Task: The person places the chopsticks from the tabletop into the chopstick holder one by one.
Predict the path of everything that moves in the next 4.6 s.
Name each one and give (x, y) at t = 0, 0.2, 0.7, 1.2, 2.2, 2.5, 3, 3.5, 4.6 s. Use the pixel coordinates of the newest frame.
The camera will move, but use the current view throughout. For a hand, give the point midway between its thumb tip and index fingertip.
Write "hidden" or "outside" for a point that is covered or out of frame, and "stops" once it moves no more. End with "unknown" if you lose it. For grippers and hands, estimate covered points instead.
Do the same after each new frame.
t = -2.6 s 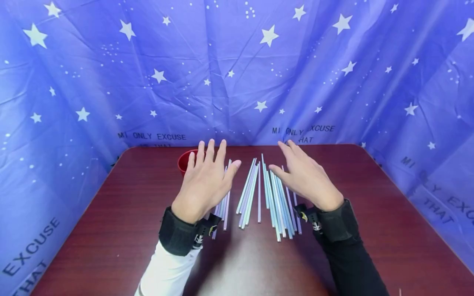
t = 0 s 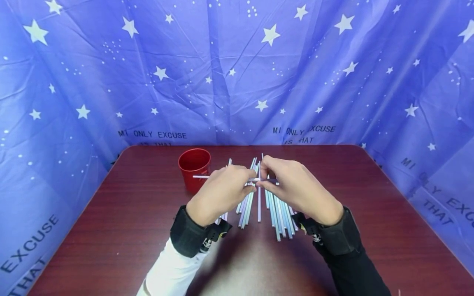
purple chopstick: (243, 180) (241, 179) (250, 176) (233, 152) (190, 138) (191, 153) (183, 158) (185, 168) (185, 168)
purple chopstick: (259, 192) (259, 192) (259, 192) (259, 192) (259, 192) (259, 192) (259, 190) (259, 190) (257, 177)
left hand: (258, 189) (256, 186) (263, 178) (251, 150) (189, 126) (189, 138) (181, 149) (172, 143) (209, 145)
right hand: (266, 182) (268, 180) (273, 174) (273, 165) (257, 201) (261, 212) (264, 213) (266, 212) (254, 182)

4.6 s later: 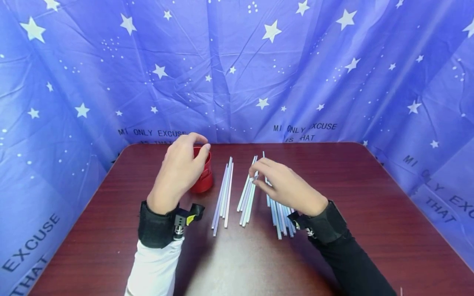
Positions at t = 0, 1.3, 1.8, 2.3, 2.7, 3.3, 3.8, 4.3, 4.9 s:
purple chopstick: (258, 176) (242, 161) (218, 139) (192, 139) (186, 152) (179, 159) (179, 166) stops
purple chopstick: (286, 179) (286, 179) (286, 179) (286, 179) (286, 179) (286, 195) (290, 192) (298, 174) (305, 150)
left hand: (209, 144) (255, 162) (224, 131) (192, 128) (188, 138) (176, 144) (177, 142) (186, 142) (199, 143)
right hand: (255, 180) (263, 162) (260, 169) (272, 166) (286, 176) (295, 197) (303, 202) (316, 182) (317, 147)

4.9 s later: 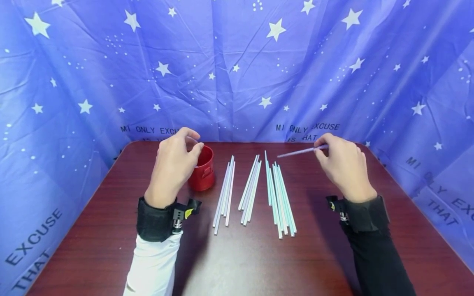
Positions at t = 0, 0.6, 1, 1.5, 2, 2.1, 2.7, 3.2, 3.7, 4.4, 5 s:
purple chopstick: (310, 150) (265, 164) (252, 174) (240, 155) (210, 129) (204, 128) (185, 145) (181, 155) (183, 162) hidden hidden
left hand: (202, 141) (247, 159) (265, 179) (253, 156) (217, 127) (213, 125) (188, 134) (179, 144) (182, 140) (194, 137) (195, 137)
right hand: (320, 147) (286, 161) (268, 171) (275, 163) (275, 160) (275, 160) (273, 161) (262, 174) (251, 200) (258, 214) (265, 212)

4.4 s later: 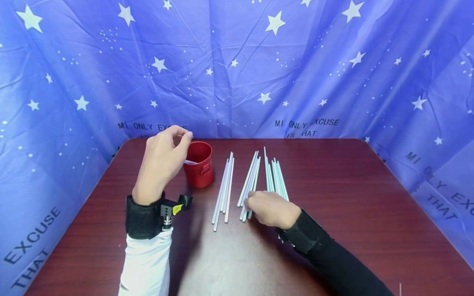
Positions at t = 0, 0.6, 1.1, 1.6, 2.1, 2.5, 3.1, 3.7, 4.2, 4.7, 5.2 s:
pale green chopstick: (256, 186) (259, 185) (259, 178) (254, 169) (249, 172) (242, 164) (226, 142) (189, 136) (182, 147) (181, 159) (185, 161)
left hand: (192, 135) (193, 135) (194, 136) (203, 137) (226, 143) (252, 166) (233, 136) (190, 124) (176, 135) (182, 158) (184, 142)
right hand: (258, 212) (265, 210) (259, 197) (258, 170) (257, 156) (255, 157) (258, 153) (256, 153) (255, 155) (250, 160) (242, 181)

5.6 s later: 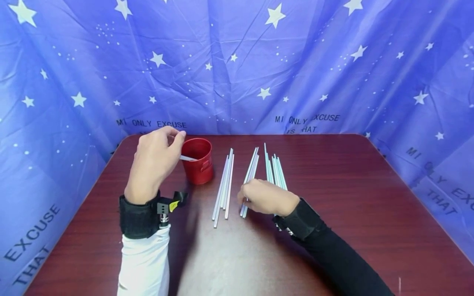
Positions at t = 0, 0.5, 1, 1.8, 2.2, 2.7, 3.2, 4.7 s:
pale green chopstick: (252, 183) (254, 185) (250, 186) (229, 164) (230, 156) (234, 152) (211, 134) (183, 151)
left hand: (186, 134) (188, 134) (190, 134) (218, 143) (236, 150) (240, 151) (209, 122) (172, 146)
right hand: (247, 206) (256, 209) (251, 208) (240, 153) (240, 149) (246, 145) (256, 152) (253, 157)

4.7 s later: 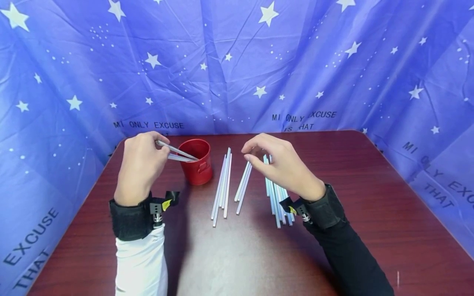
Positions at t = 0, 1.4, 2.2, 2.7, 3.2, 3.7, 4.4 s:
purple chopstick: (245, 183) (248, 182) (239, 175) (238, 163) (232, 151) (233, 151) (229, 147)
left hand: (167, 146) (178, 132) (187, 130) (205, 129) (236, 146) (240, 151) (235, 144)
right hand: (248, 155) (246, 209) (238, 180) (237, 149) (241, 142) stops

